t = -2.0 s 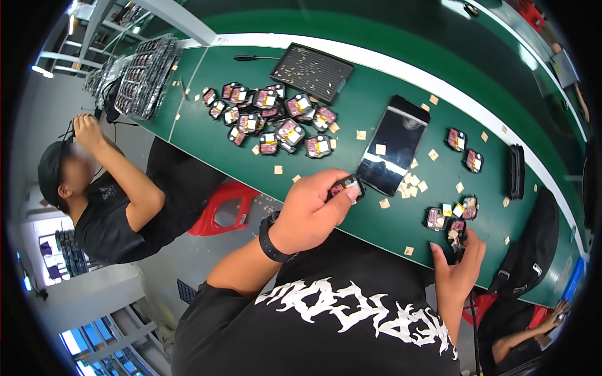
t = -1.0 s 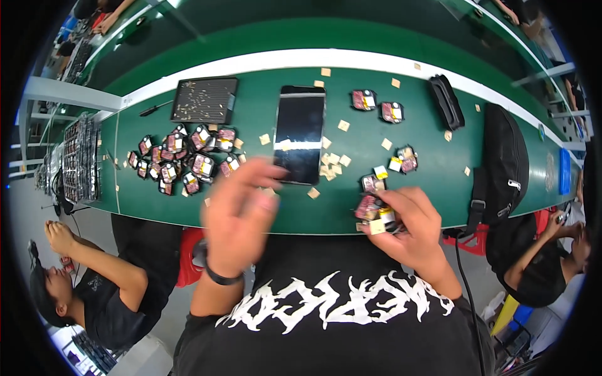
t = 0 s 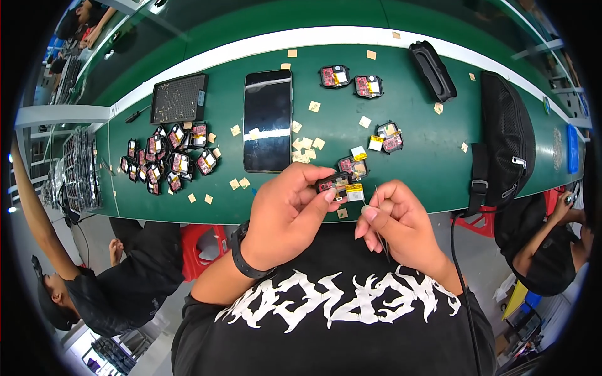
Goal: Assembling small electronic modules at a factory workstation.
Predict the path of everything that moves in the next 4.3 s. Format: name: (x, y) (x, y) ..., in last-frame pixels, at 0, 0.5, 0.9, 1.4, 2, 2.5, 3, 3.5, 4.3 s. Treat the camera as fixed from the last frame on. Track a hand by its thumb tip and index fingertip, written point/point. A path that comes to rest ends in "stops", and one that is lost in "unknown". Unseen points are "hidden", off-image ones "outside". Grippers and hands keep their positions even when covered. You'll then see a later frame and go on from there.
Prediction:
black watch module with red circuit board: (334, 184) (340, 187) (345, 195) (342, 198) (347, 194) (351, 206) (358, 204) (355, 200) (163, 168)
thin metal tweezers: (380, 218) (379, 220) (379, 222) hidden hidden hidden (384, 264) (366, 255) hidden
left hand: (327, 195)/(328, 176) (326, 193)/(334, 178) (331, 201)/(341, 186) (336, 205)/(344, 180) (349, 204)/(352, 184) (340, 220)/(355, 196) (338, 213)/(360, 183) (343, 214)/(361, 185) (164, 165)/(160, 153)
right hand: (370, 210)/(371, 202) (362, 213)/(373, 207) (363, 211)/(375, 206) (366, 223)/(371, 188) (362, 208)/(364, 196) (358, 208)/(375, 192) (370, 231)/(363, 221) (363, 230)/(352, 216) (416, 167)/(424, 151)

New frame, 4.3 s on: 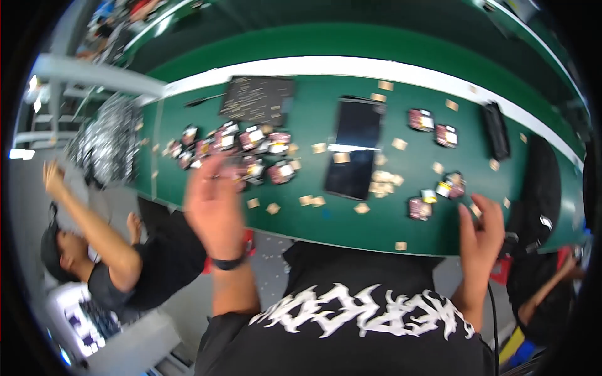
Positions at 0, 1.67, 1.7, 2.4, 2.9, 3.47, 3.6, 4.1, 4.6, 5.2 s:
black watch module with red circuit board: (420, 208) (420, 208) (420, 208) (413, 209) (418, 202) (445, 217) (433, 214) (414, 210) (410, 208) (406, 216)
black watch module with loose battery: (453, 185) (392, 202) (392, 203) hidden hidden hidden hidden hidden hidden hidden
left hand: (230, 169)/(226, 155) (393, 215)/(393, 198) (393, 215)/(394, 198) unknown
right hand: (464, 212)/(473, 199) (425, 231)/(421, 221) (424, 230)/(424, 218) (403, 224)/(419, 195) (410, 215)/(424, 189) (428, 232)/(463, 198) (421, 234)/(456, 199) (436, 233)/(423, 228) (433, 239)/(431, 233) (420, 231)/(419, 232)

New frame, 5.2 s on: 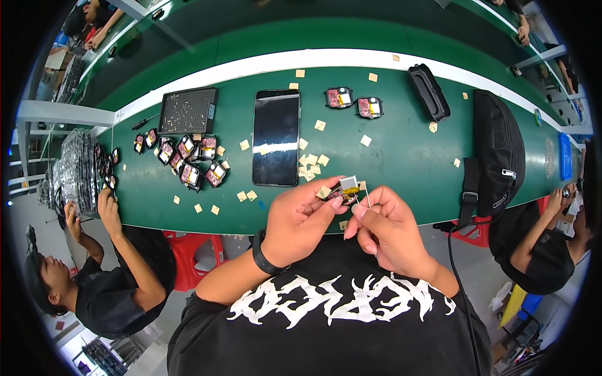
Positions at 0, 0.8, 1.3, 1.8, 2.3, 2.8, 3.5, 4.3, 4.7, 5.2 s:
black watch module with red circuit board: (342, 194) (341, 200) (344, 196) (359, 205) (371, 209) (278, 180) (170, 172) (159, 187) (188, 186) (230, 187)
thin metal tweezers: (369, 205) (381, 182) (373, 189) hidden hidden hidden hidden hidden (244, 250) (247, 242)
left hand: (337, 203)/(342, 181) (342, 208)/(348, 192) (344, 203)/(349, 190) (353, 219)/(363, 201) (363, 217)/(372, 195) (279, 189)/(277, 171) (170, 178)/(163, 165) (163, 204)/(152, 168) (187, 206)/(183, 173) (215, 208)/(218, 182)
right hand: (361, 206)/(361, 208) (355, 193)/(355, 184) (359, 206)/(362, 206) (369, 209)/(375, 198) (369, 234)/(376, 208) (390, 203)/(400, 210) (393, 184)/(414, 203) (390, 176)/(401, 193) (243, 214)/(218, 202) (253, 214)/(232, 197)

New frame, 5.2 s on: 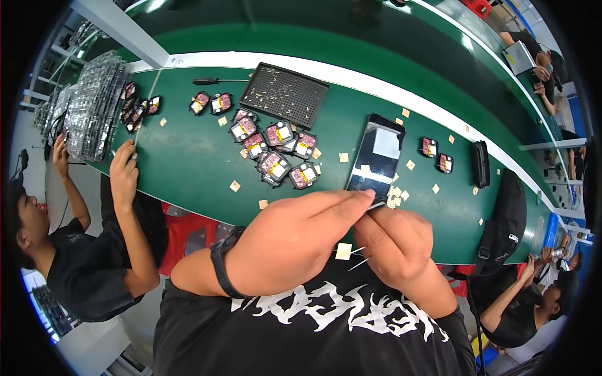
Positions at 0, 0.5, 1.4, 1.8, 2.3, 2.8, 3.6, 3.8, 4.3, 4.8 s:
black watch module with red circuit board: (374, 204) (352, 208) (412, 231) (379, 218) (242, 133) hidden hidden hidden hidden hidden
black watch module with red circuit board: hidden hidden (529, 235) (529, 235) (529, 235) (529, 235) (526, 234) (533, 239) (463, 228) (463, 228)
thin metal tweezers: (359, 258) (352, 246) (398, 273) (381, 257) hidden hidden hidden hidden hidden (435, 270)
left hand: (335, 217)/(371, 196) (340, 224)/(355, 199) (385, 246)/(418, 226) (362, 230)/(371, 206) (239, 137)/(232, 132) (202, 138)/(198, 129) (280, 211)/(279, 196) (365, 231)/(371, 220) (452, 227)/(455, 206) (439, 228)/(448, 205)
right hand: (365, 231)/(360, 212) (358, 234)/(354, 219) (402, 250)/(406, 238) (389, 243)/(388, 232) (429, 250)/(434, 260) (419, 286)/(422, 294) (521, 229)/(526, 231) (521, 236)/(527, 237) (493, 284)/(487, 278) (432, 277)/(435, 267)

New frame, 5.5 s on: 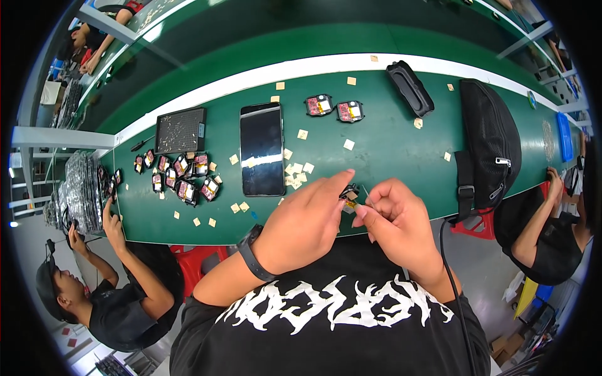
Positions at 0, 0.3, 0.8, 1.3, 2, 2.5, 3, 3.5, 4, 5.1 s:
black watch module with red circuit board: (349, 196) (349, 197) (344, 201) (354, 203) (355, 208) (334, 219) (322, 241) (333, 245) (324, 259) (203, 240)
thin metal tweezers: (368, 197) (372, 204) hidden hidden hidden hidden (379, 263) (360, 291) (345, 300) hidden
left hand: (336, 205)/(349, 171) (340, 208)/(356, 178) (339, 211)/(351, 189) (342, 210)/(358, 187) (345, 224)/(363, 187) (335, 229)/(348, 196) (310, 254)/(342, 203) (320, 260)/(351, 213) (316, 271)/(345, 228) (236, 253)/(248, 226)
right hand: (361, 209)/(371, 205) (361, 213)/(371, 207) (353, 230)/(362, 204) (362, 219)/(366, 210) (354, 213)/(358, 208) (369, 238)/(372, 231) (358, 275)/(375, 254) (358, 262)/(347, 249) (348, 270)/(344, 261) (253, 255)/(248, 229)

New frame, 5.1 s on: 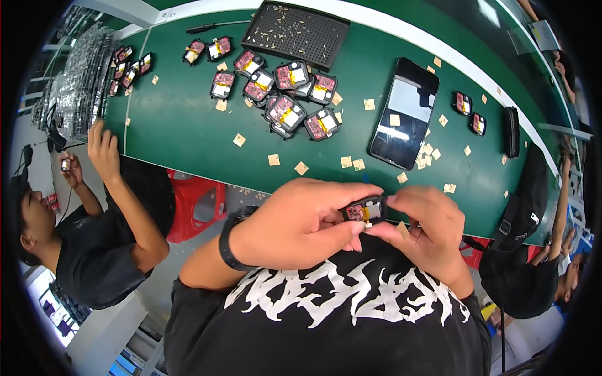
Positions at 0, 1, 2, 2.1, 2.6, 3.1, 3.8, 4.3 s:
black watch module with red circuit board: (365, 211) (204, 137) (239, 131) (241, 130) (277, 125) stops
black watch module with red circuit board: (478, 124) (478, 124) (475, 141) (483, 148) (483, 213) (484, 220) (482, 226) (472, 225)
left hand: (351, 225)/(378, 195) (210, 137)/(202, 129) unknown
right hand: (370, 231)/(391, 202) (466, 173)/(468, 189) (460, 147)/(475, 136) (464, 152)/(480, 141) (472, 232)/(490, 203) (474, 244)/(488, 230) (468, 246)/(480, 237) (462, 245)/(476, 235)

